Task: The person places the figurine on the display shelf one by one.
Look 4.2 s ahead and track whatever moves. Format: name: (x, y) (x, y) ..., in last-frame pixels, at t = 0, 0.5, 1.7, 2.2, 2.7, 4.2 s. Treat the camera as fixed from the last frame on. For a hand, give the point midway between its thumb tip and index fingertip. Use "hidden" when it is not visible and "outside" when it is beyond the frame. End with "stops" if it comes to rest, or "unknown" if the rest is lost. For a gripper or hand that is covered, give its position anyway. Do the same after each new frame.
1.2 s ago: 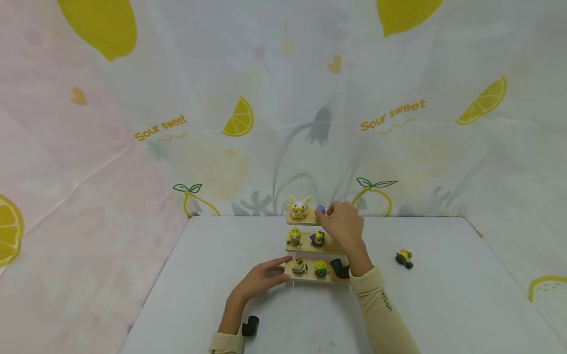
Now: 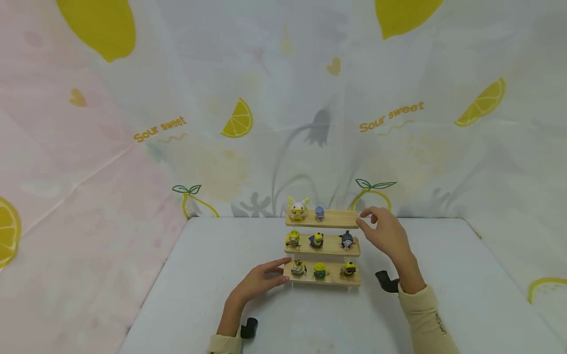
yellow and brown minion figurine: (403, 259) (403, 259) (403, 259) (401, 258) hidden (395, 241)
right hand: (355, 220) (373, 232) (401, 255) (401, 255) unknown

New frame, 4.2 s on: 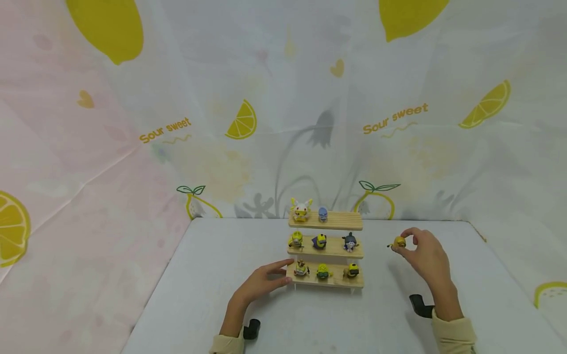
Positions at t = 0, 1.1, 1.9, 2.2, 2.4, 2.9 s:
yellow and brown minion figurine: (399, 243) (372, 210) (349, 213) stops
right hand: (395, 245) (367, 212) (344, 214) stops

